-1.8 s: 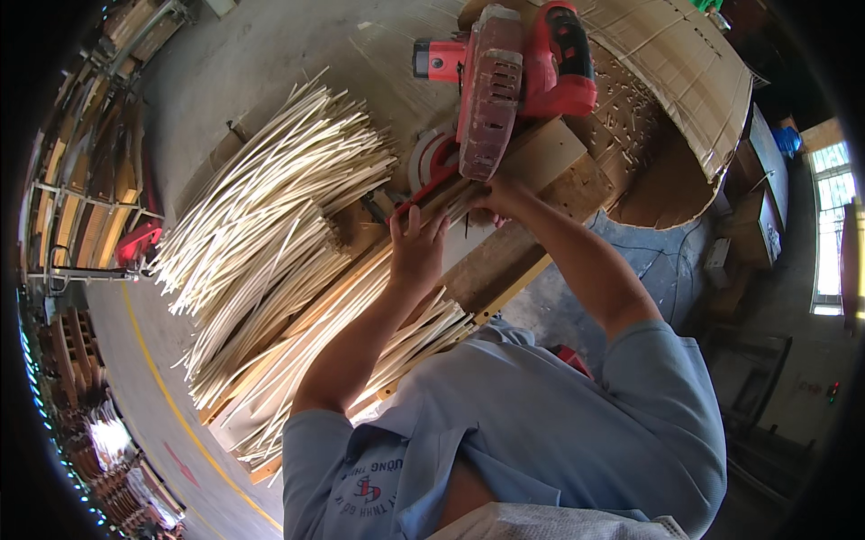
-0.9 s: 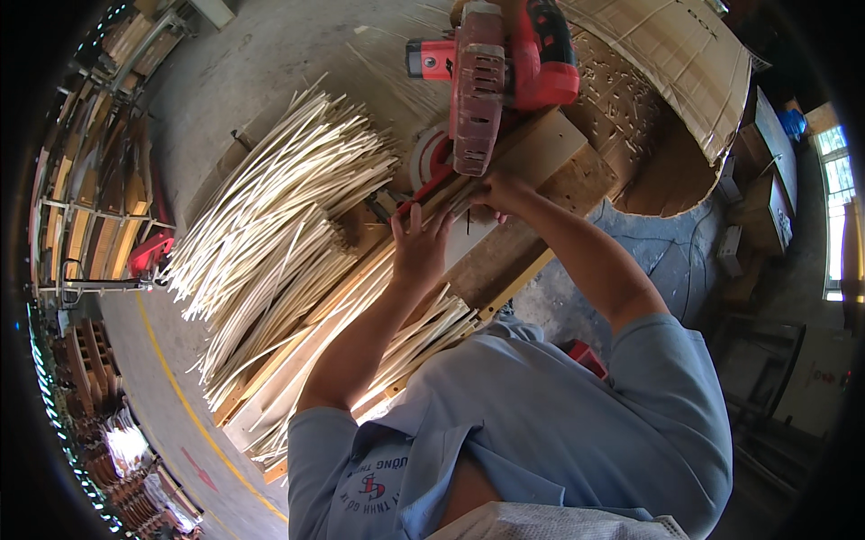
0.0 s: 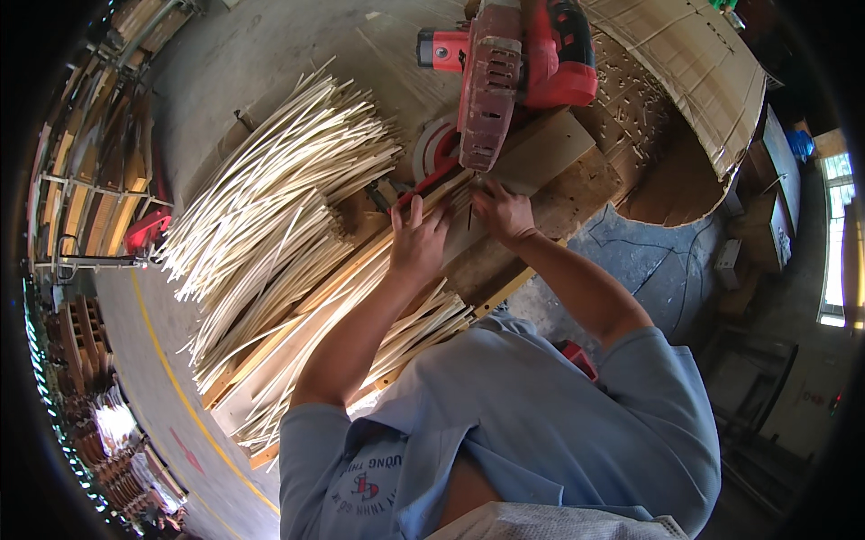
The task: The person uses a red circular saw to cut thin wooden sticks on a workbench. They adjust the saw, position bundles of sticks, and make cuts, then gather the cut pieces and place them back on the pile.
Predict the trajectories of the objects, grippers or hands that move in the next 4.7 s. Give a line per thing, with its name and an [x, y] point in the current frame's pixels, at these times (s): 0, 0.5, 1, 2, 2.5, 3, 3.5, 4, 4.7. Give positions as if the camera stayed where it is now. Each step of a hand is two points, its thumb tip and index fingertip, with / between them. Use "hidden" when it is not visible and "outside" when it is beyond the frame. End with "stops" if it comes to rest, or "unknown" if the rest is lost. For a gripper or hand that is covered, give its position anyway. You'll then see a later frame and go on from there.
left hand: [438, 233]/[450, 207] [438, 224]/[449, 209] [442, 221]/[443, 211] [399, 252]/[396, 246] [394, 247]/[387, 246] [395, 248]/[387, 251] [396, 247]/[389, 241] [439, 230]/[435, 212] [449, 221]/[456, 202]

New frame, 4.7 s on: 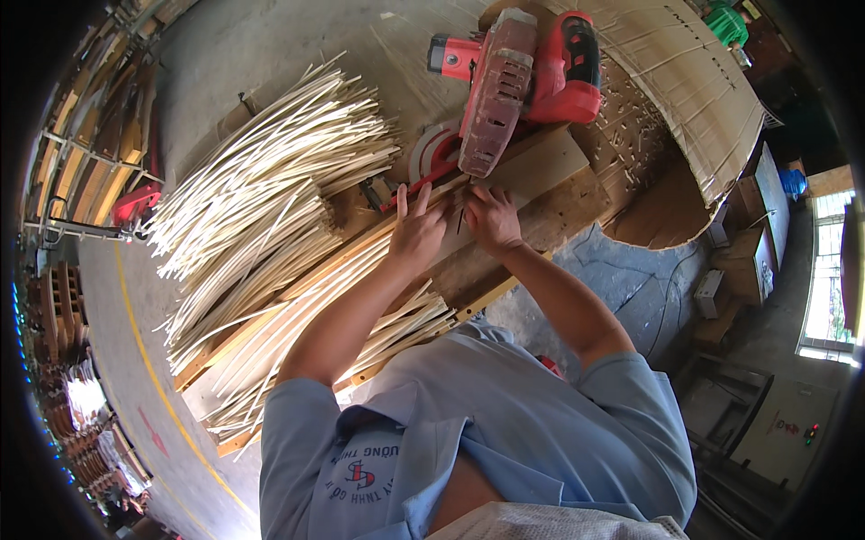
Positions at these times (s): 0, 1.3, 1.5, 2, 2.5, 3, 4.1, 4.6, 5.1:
red circular miter saw: [515, 84] [515, 84] [515, 84] [484, 87] [509, 93] [515, 122] [510, 133] [503, 134] [501, 134]
bundle of thin wooden sticks: [331, 285] [339, 276] [335, 278] [333, 276] [344, 261] [346, 262] [341, 271] stops
left hand: [440, 224]/[449, 206] [433, 224]/[447, 206] [433, 226]/[441, 210] [421, 225]/[427, 209] [434, 216]/[442, 201] [429, 221]/[442, 204] [441, 221]/[449, 206] stops
right hand: [468, 208]/[465, 199] [458, 199]/[484, 210] [454, 200]/[481, 210] outside/[516, 38] [546, 37]/[565, 34] [548, 108]/[566, 124] [538, 168]/[555, 168] [533, 181]/[550, 172] [527, 197]/[549, 184]

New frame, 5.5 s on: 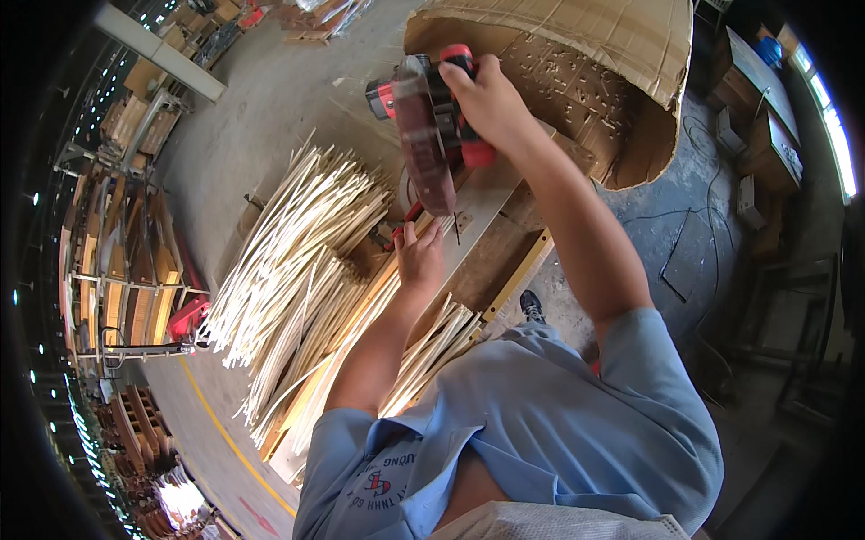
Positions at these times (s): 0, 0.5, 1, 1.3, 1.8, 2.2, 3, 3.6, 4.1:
red circular miter saw: [432, 124] [430, 102] stops
bundle of thin wooden sticks: [368, 313] [369, 325] [353, 354] [354, 355] [275, 341] [235, 253] [252, 240] hidden hidden
left hand: [436, 242]/[441, 225] [437, 243]/[440, 224] [426, 259]/[422, 238] [404, 294]/[385, 265] [286, 325]/[272, 307] [249, 239]/[235, 229] [270, 225]/[259, 221] [285, 377]/[279, 366] [377, 410]/[362, 401]
right hand: [443, 67]/[471, 75] [494, 158]/[482, 169] [415, 217]/[416, 227] [420, 215]/[413, 220] [329, 262]/[332, 278] [345, 293]/[348, 289] [356, 290]/[362, 292] [371, 346]/[373, 341] [420, 354]/[416, 336]

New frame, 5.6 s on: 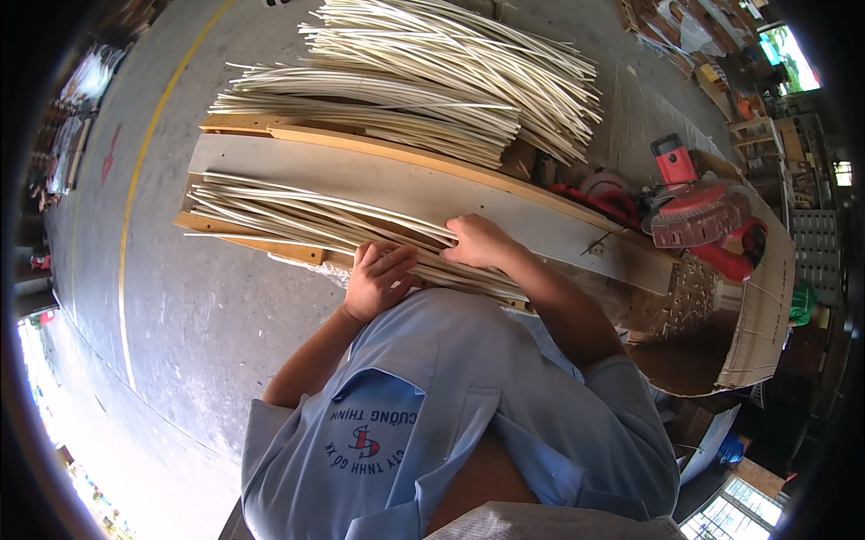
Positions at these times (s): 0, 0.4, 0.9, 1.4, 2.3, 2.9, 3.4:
bundle of thin wooden sticks: [376, 220] [379, 218] [377, 220] [379, 222] [399, 187] [548, 18] [609, 84]
left hand: [411, 278]/[414, 263] [412, 274]/[414, 258] [410, 274]/[414, 260] [408, 273]/[414, 259] [409, 270]/[414, 251] [611, 156]/[617, 96] [659, 199]/[659, 176]
right hand: [450, 248]/[453, 242] [446, 248]/[451, 238] [445, 256]/[447, 246] [449, 260]/[450, 247] [451, 221]/[462, 211] [495, 182]/[491, 177] [510, 177]/[513, 178]

